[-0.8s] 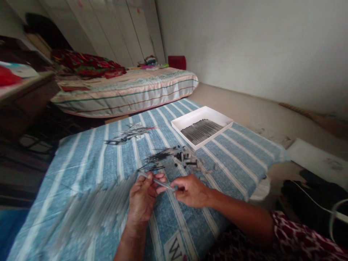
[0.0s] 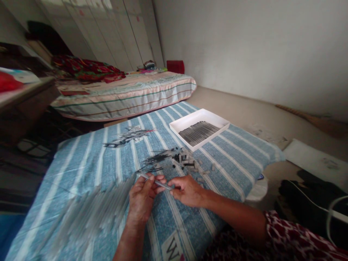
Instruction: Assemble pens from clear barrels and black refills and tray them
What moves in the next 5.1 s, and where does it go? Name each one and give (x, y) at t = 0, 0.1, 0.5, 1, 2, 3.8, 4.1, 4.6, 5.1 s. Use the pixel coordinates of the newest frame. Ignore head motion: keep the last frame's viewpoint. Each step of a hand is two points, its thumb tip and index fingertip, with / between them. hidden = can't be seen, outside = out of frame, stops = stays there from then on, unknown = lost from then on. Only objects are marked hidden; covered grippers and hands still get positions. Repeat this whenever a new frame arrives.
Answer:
clear pen barrel: (156, 181) (156, 181) (152, 181) (155, 184) (153, 186) (157, 176) (165, 171) (186, 141) (184, 137)
left hand: (157, 177)/(153, 175) (157, 177)/(153, 176) (154, 177)/(150, 177) (156, 180)/(152, 180) (158, 181)/(156, 184) (158, 171)/(160, 179) (154, 178)/(152, 182) (130, 196)/(123, 196) (125, 200)/(125, 201)
right hand: (173, 193)/(167, 191) (171, 193)/(166, 190) (168, 192)/(161, 189) (169, 194)/(164, 192) (171, 194)/(168, 195) (169, 188)/(168, 186) (175, 181)/(175, 182) (193, 148)/(192, 148) (190, 142)/(191, 143)

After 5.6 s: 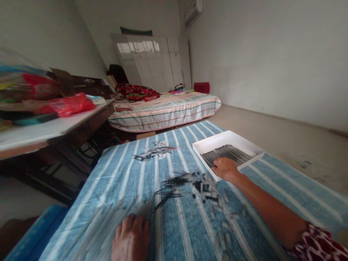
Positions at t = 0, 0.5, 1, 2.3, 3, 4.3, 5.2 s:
clear pen barrel: hidden hidden hidden hidden (150, 229) (144, 232) (162, 228)
left hand: (145, 222)/(144, 223) (144, 223)/(144, 226) (148, 229)/(147, 232) (146, 236)/(152, 234) (158, 229)/(160, 223) (151, 228)/(154, 219) (165, 230)/(170, 218)
right hand: (215, 168)/(216, 170) (214, 168)/(217, 172) (211, 172)/(217, 177) (184, 208)/(183, 209) (184, 197)/(183, 198) (184, 199)/(183, 201) (205, 208)/(206, 212)

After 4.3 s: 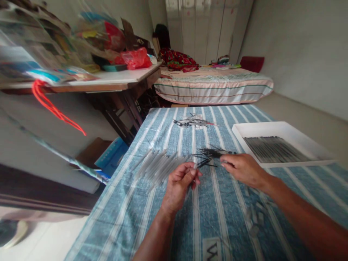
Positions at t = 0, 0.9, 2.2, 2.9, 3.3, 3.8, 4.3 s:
clear pen barrel: (190, 171) (204, 175) (210, 185) (210, 187) (210, 187) (212, 187) (213, 188)
small black pen tip: hidden (236, 177) (216, 180) (216, 183) (217, 182) (216, 185) (218, 187)
left hand: (197, 171)/(198, 166) (207, 177)/(210, 171) (214, 188)/(215, 184) (214, 190)/(216, 187) (215, 191)/(216, 188) (215, 191)/(215, 189) (217, 193)/(216, 192)
right hand: (224, 163)/(220, 164) (238, 178)/(237, 182) (219, 182)/(217, 185) (217, 184)/(218, 190) (217, 186)/(216, 186) (215, 182)/(224, 193) (216, 182)/(225, 194)

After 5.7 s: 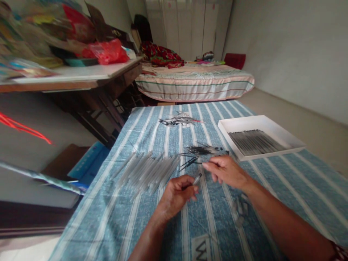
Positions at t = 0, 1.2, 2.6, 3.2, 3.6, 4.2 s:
clear pen barrel: (196, 181) (184, 185) (186, 180) (185, 180) (186, 180) (183, 177)
small black pen tip: (200, 175) (178, 164) (164, 167) (165, 167) (167, 169) (166, 165)
left hand: (200, 187)/(199, 190) (189, 175)/(186, 178) (180, 171)/(178, 172) (183, 172)/(184, 175) (184, 173)/(185, 177) (185, 171)/(185, 174)
right hand: (205, 165)/(215, 175) (221, 165)/(221, 166) (206, 192)/(209, 191) (201, 193)/(202, 190) (201, 192)/(201, 192) (197, 188)/(198, 193)

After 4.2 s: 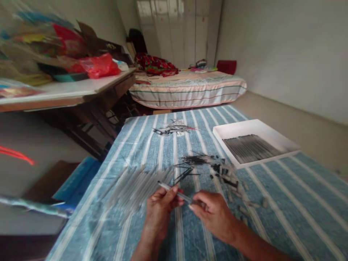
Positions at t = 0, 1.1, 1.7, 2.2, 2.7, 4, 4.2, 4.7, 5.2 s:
clear pen barrel: (177, 194) (233, 145) (232, 148) hidden hidden hidden hidden hidden hidden
clear pen barrel: hidden hidden hidden hidden hidden (174, 186) (177, 185) (186, 195) (183, 187)
black pen refill: hidden hidden hidden hidden hidden (195, 175) (196, 177) (196, 186) hidden
left hand: (180, 187)/(180, 190) (191, 189)/(190, 196) (193, 190)/(192, 197) (190, 190)/(190, 197) (170, 189)/(171, 188) (177, 188)/(182, 183) (180, 189)/(185, 181) (192, 195)/(196, 192) (187, 191)/(187, 188)
right hand: (193, 206)/(194, 211) (238, 151)/(239, 154) (235, 151)/(236, 154) (238, 149)/(241, 154) (226, 172)/(232, 182) (207, 175)/(206, 176) (208, 175)/(207, 176) (206, 181)/(203, 183) (225, 176)/(223, 179)

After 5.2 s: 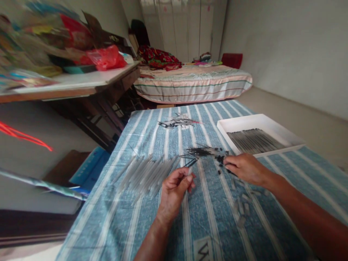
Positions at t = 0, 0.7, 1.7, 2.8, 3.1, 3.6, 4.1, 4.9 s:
clear pen barrel: (188, 173) (192, 179) (196, 183) (203, 194) (202, 195) (201, 192) (201, 191) (202, 186)
small black pen tip: hidden (218, 170) (202, 178) (207, 190) hidden hidden hidden hidden
left hand: (192, 176)/(191, 174) (196, 183)/(198, 173) (200, 186)/(201, 179) (207, 200)/(206, 196) (206, 201)/(206, 196) (206, 197)/(207, 195) (207, 196)/(207, 194) (202, 191)/(205, 195)
right hand: (227, 165)/(226, 168) (219, 171)/(220, 175) (204, 178)/(203, 182) (207, 189)/(218, 199) (205, 189)/(218, 200) (204, 186)/(214, 195) (204, 185)/(214, 195) (204, 177)/(216, 188)

